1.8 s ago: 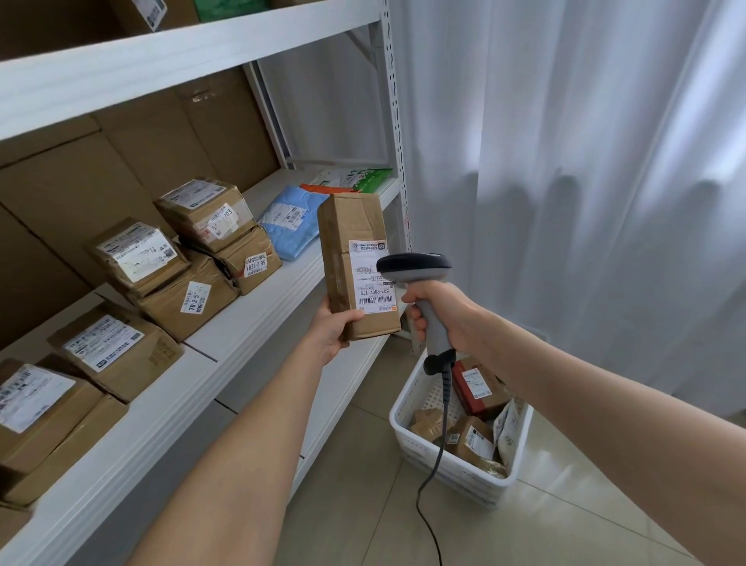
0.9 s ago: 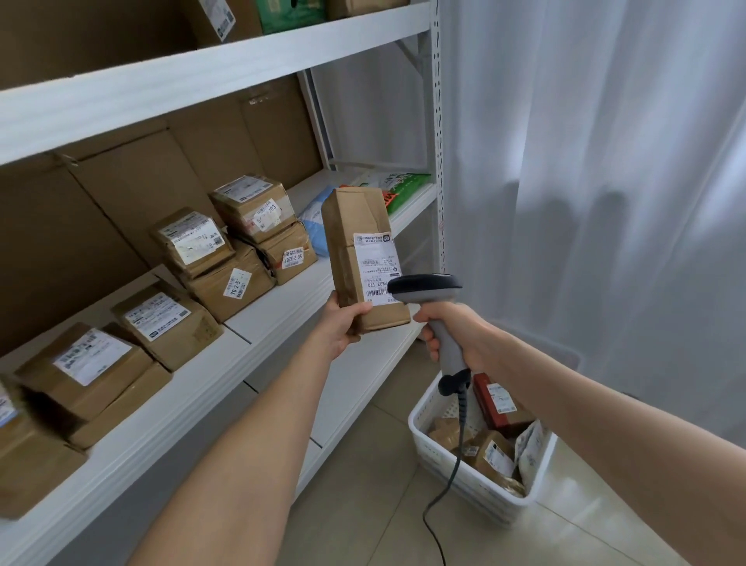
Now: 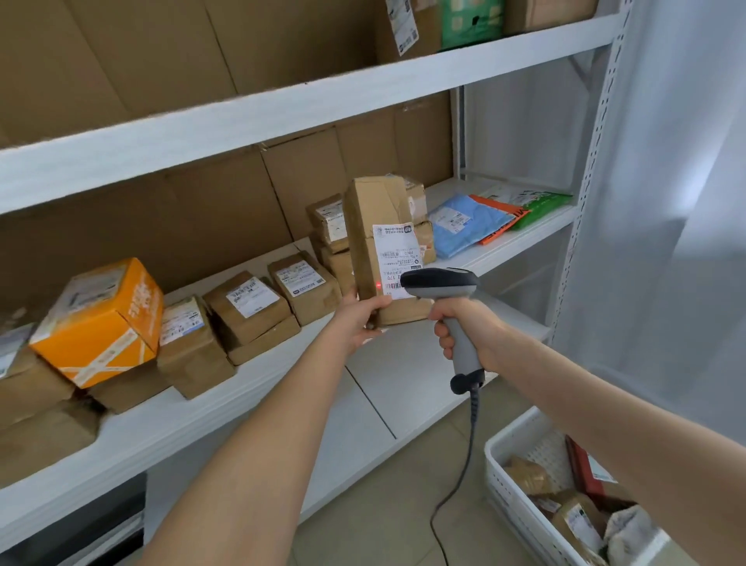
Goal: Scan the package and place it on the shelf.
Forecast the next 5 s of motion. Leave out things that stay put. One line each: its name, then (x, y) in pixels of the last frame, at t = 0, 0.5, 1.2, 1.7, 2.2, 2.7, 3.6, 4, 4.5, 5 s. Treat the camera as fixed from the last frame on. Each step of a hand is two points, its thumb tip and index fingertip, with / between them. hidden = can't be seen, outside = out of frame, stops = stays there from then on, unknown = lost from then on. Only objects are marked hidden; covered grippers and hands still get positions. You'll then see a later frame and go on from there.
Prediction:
gray and black barcode scanner: (455, 317) (337, 259) (311, 264) (527, 298) (667, 329) (712, 357) (654, 442) (628, 454) (648, 427) (699, 345)
long brown cardboard box: (387, 250) (278, 236) (244, 253) (240, 280) stops
red and brown cardboard box: (600, 473) (600, 473) (600, 473) (600, 473) (600, 473) (600, 473) (600, 473) (599, 466) (603, 428) (627, 347)
left hand: (393, 301)/(373, 285) (263, 256)/(260, 264) (249, 241)/(235, 227) (473, 287)/(477, 284) (592, 319)/(597, 317) (640, 343)/(638, 341) (615, 440)/(598, 433) (603, 463)/(594, 465) (604, 426)/(598, 422) (641, 336)/(621, 337)
right hand: (430, 320)/(437, 321) (314, 258)/(321, 257) (284, 254)/(303, 255) (506, 291)/(510, 288) (648, 306)/(649, 314) (694, 335)/(689, 344) (642, 429)/(641, 437) (621, 445)/(620, 452) (639, 420)/(641, 424) (690, 336)/(684, 339)

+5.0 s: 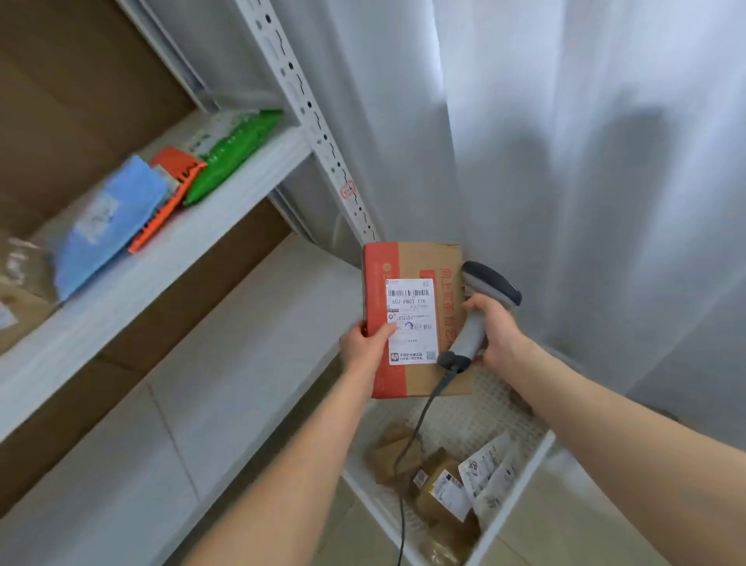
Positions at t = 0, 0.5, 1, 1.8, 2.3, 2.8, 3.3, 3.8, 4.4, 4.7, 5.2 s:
gray and black barcode scanner: (477, 313) (408, 274) (188, 362) outside outside outside outside outside outside outside hidden
red and brown cardboard box: (417, 320) (315, 290) (139, 329) (132, 351) (112, 346) (95, 355) (98, 354) (110, 353) (144, 370) (118, 385) (80, 407)
left hand: (396, 324)/(384, 324) (265, 310)/(258, 300) outside/(29, 333) outside/(14, 370) outside outside outside outside outside/(14, 400) outside outside
right hand: (461, 305)/(463, 304) (368, 268)/(370, 274) (136, 352)/(155, 342) outside outside outside outside outside outside outside unknown

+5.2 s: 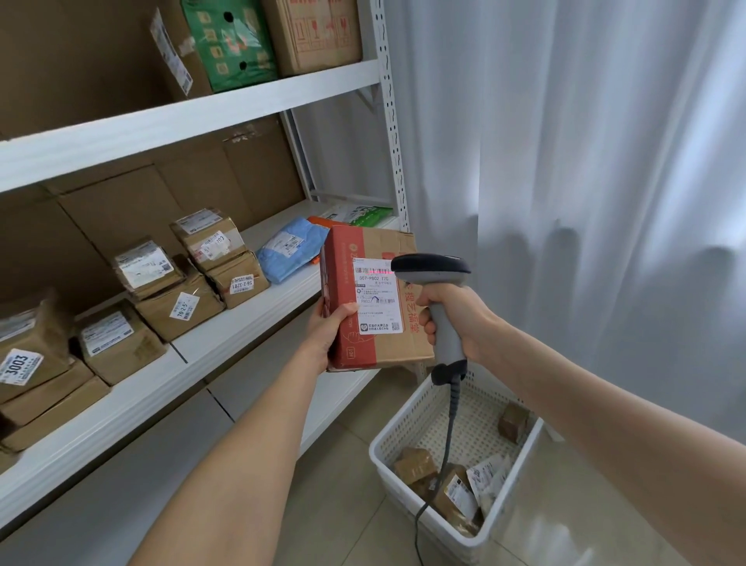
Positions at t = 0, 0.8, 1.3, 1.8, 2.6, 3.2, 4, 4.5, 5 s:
gray and black barcode scanner: (441, 303) (371, 277) (342, 220) (312, 215) (356, 252) (459, 333) (507, 429) (497, 444) (485, 374)
red and brown cardboard box: (375, 298) (344, 278) (310, 223) (278, 243) (272, 239) stops
flat white plastic mailer: (485, 475) (485, 475) (485, 475) (485, 475) (485, 475) (485, 475) (485, 475) (478, 469) (455, 357)
left hand: (358, 303)/(344, 297) (293, 269)/(288, 271) (280, 198)/(277, 216) (271, 226)/(258, 230) (319, 248)/(326, 245) (420, 321)/(426, 320) (476, 440)/(479, 441) (476, 453)/(478, 457) (440, 363)/(437, 358)
right hand: (416, 305)/(413, 308) (352, 275)/(357, 272) (321, 217)/(330, 217) (295, 214)/(304, 215) (340, 245)/(348, 245) (445, 318)/(452, 323) (495, 417)/(501, 423) (487, 434)/(490, 438) (473, 364)/(478, 368)

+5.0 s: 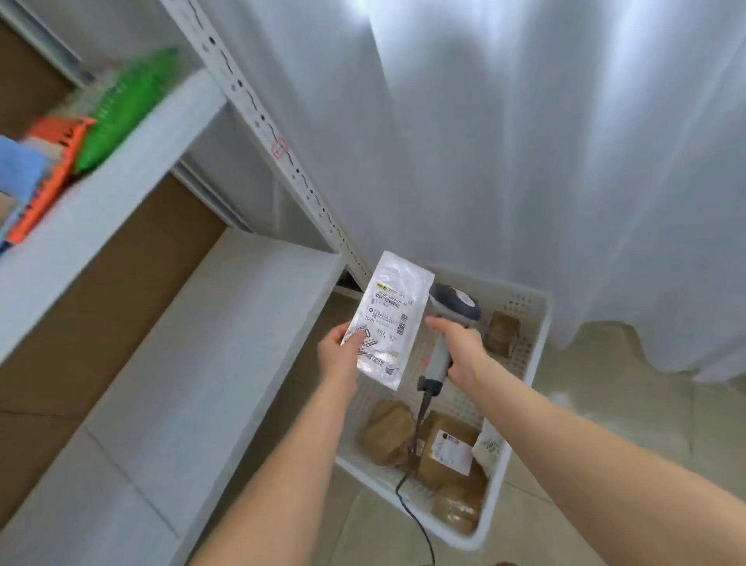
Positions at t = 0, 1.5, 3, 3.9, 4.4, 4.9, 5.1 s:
gray and black barcode scanner: (445, 334) outside hidden hidden hidden hidden hidden
flat white plastic mailer: (389, 319) outside outside (94, 346) (89, 344) (70, 342) (63, 343)
left hand: (365, 339)/(360, 328) outside/(17, 216) (77, 373)/(47, 383) (144, 343)/(162, 311) (144, 338)/(165, 305) (138, 332)/(158, 302) (137, 334)/(156, 302)
right hand: (422, 324)/(432, 322) (252, 503)/(321, 459) unknown

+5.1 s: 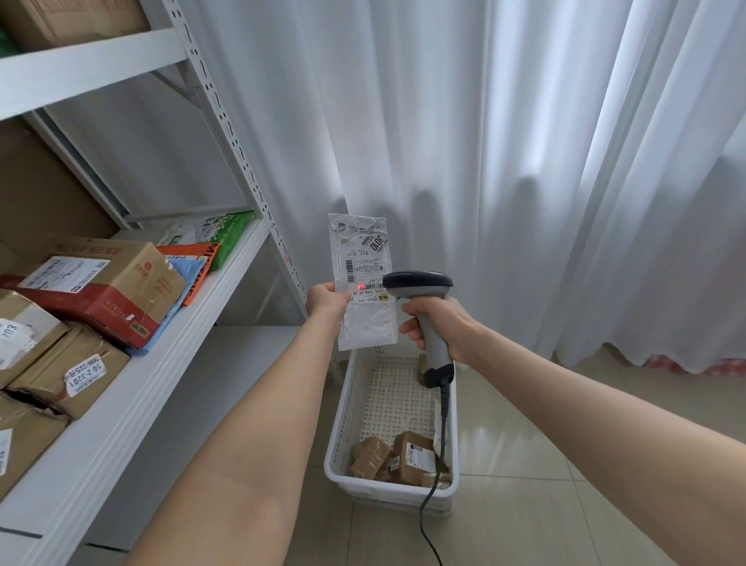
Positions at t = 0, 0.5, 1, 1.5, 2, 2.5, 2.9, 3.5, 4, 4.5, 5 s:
gray and black barcode scanner: (427, 315) (427, 314) (396, 297) (349, 282) (311, 253) (248, 226) (238, 237) (292, 247) (405, 297) (417, 317) (408, 391)
flat white plastic mailer: (362, 281) (361, 283) (330, 281) (290, 264) (254, 249) (178, 227) (180, 242) (188, 240) stops
left hand: (350, 295)/(346, 289) (350, 295)/(345, 291) (317, 292)/(316, 289) (280, 279)/(274, 272) (247, 270)/(245, 242) (184, 239)/(164, 219) (217, 246)/(200, 242) (251, 247)/(255, 240) (370, 309)/(365, 301) (379, 337)/(378, 330) (383, 423)/(370, 413)
right hand: (404, 312)/(402, 311) (405, 318)/(404, 315) (370, 295)/(375, 293) (324, 283)/(326, 277) (289, 254)/(294, 251) (228, 226)/(234, 225) (221, 237)/(224, 233) (277, 248)/(277, 246) (388, 295)/(389, 293) (403, 314)/(403, 313) (397, 388)/(397, 389)

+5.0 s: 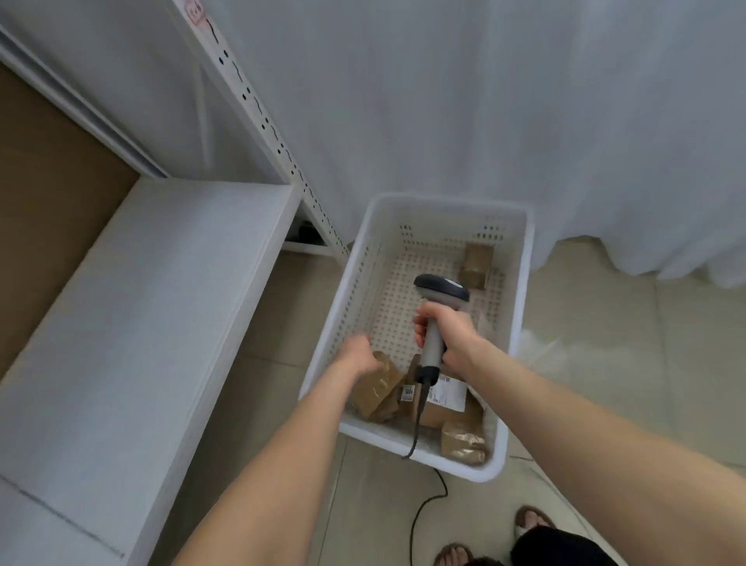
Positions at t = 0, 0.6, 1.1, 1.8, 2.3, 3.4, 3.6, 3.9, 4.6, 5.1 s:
gray and black barcode scanner: (436, 322) (412, 346) (400, 235) hidden hidden hidden hidden hidden hidden hidden
small taped brown cardboard box: (375, 386) (381, 381) (312, 259) hidden hidden hidden hidden hidden hidden hidden
left hand: (385, 367)/(368, 342) (396, 380)/(361, 358) (332, 247)/(310, 246) unknown
right hand: (416, 315)/(416, 317) (398, 340)/(398, 343) (368, 221)/(368, 227) unknown

